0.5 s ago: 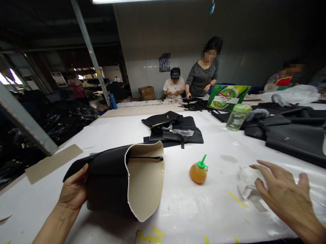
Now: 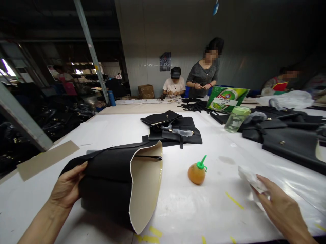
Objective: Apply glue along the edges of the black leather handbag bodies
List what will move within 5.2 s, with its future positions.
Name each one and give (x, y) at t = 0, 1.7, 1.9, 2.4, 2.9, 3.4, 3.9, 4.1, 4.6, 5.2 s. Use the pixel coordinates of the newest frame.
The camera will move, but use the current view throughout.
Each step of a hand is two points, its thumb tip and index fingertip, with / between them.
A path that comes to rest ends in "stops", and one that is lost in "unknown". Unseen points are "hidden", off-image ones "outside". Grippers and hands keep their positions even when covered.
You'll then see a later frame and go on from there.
black leather handbag body with cream lining: (118, 182) (123, 174) (132, 158) (129, 170) (124, 175) (124, 180) stops
amber glue bottle with green nozzle: (197, 174) (197, 174) (197, 174) (200, 171) (193, 183) (182, 174) (178, 180) (178, 178) (178, 189) (177, 189)
left hand: (89, 166)/(93, 159) (98, 159)/(98, 150) (107, 155)/(107, 146) (106, 174)/(108, 166) (94, 184)/(96, 175) (84, 193)/(86, 188) stops
right hand: (257, 189)/(254, 177) (244, 180)/(245, 165) (209, 179)/(211, 162) (197, 171)/(200, 163) (192, 188)/(195, 174) (180, 170)/(183, 164) (173, 179)/(177, 168) (174, 182)/(177, 170) (174, 190)/(176, 177) (173, 194)/(176, 180)

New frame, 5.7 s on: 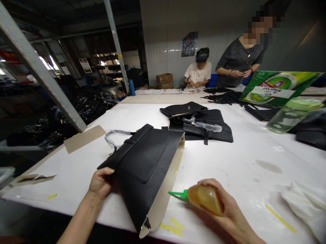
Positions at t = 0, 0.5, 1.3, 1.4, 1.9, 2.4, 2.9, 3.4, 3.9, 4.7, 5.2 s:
amber glue bottle with green nozzle: (204, 199) (199, 221) (199, 240) outside outside (205, 234) outside (206, 217) (205, 220) (205, 199) (205, 185)
left hand: (112, 172)/(113, 167) (112, 174)/(112, 170) (111, 176)/(114, 170) (111, 177)/(112, 171) (111, 176)/(112, 172) (112, 176)/(111, 173) (112, 175)/(110, 171) stops
right hand: (200, 208)/(202, 191) (196, 228)/(197, 209) outside/(198, 219) outside/(195, 224) outside/(201, 223) (198, 243)/(202, 220) outside/(201, 222) (204, 229)/(205, 206) (203, 224)/(203, 201) (203, 198)/(204, 182) (203, 190)/(206, 175)

